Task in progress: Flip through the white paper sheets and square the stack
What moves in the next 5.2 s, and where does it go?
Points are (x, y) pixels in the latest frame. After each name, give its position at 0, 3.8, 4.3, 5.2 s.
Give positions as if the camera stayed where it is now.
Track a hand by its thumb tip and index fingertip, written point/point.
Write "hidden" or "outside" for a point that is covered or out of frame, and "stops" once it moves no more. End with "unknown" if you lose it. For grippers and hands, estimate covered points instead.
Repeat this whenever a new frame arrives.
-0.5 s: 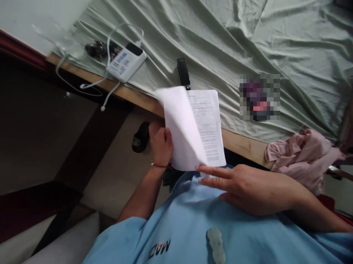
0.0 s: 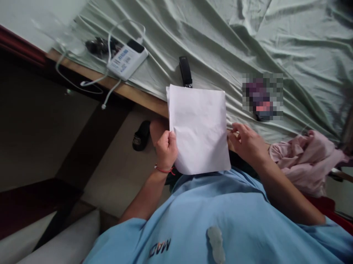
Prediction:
stack of white paper sheets: (199, 130) (208, 133) (208, 133) (212, 125)
right hand: (231, 134)/(230, 128) (236, 142)/(239, 149) (236, 141)/(237, 149) (243, 140)/(243, 147)

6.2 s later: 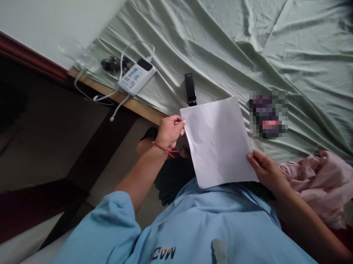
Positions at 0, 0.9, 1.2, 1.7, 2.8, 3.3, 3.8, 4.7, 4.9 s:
stack of white paper sheets: (219, 142) (220, 147) (219, 149) (218, 151) (219, 144) (220, 137) (217, 141) (218, 146) (218, 149)
left hand: (186, 121)/(185, 123) (189, 119)/(190, 122) (189, 119)/(190, 120) (191, 126)/(189, 133) (186, 109)/(185, 113) (189, 104)/(189, 108) (189, 103)/(190, 109) (190, 110)/(191, 115) (188, 115)/(190, 119)
right hand: (245, 156)/(248, 162) (238, 134)/(238, 136) (236, 138)/(233, 136) (237, 138)/(233, 136) (234, 126)/(230, 126) (236, 121)/(232, 121) (208, 105)/(191, 93) (216, 107)/(208, 94) (240, 124)/(243, 108)

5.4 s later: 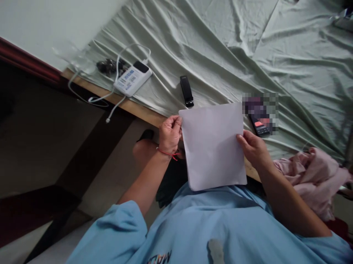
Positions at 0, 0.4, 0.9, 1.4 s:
left hand: (182, 117)/(183, 120) (187, 121)/(188, 125) stops
right hand: (236, 136)/(234, 133) (238, 134)/(237, 138) (241, 127)/(239, 133) (239, 129)/(238, 134)

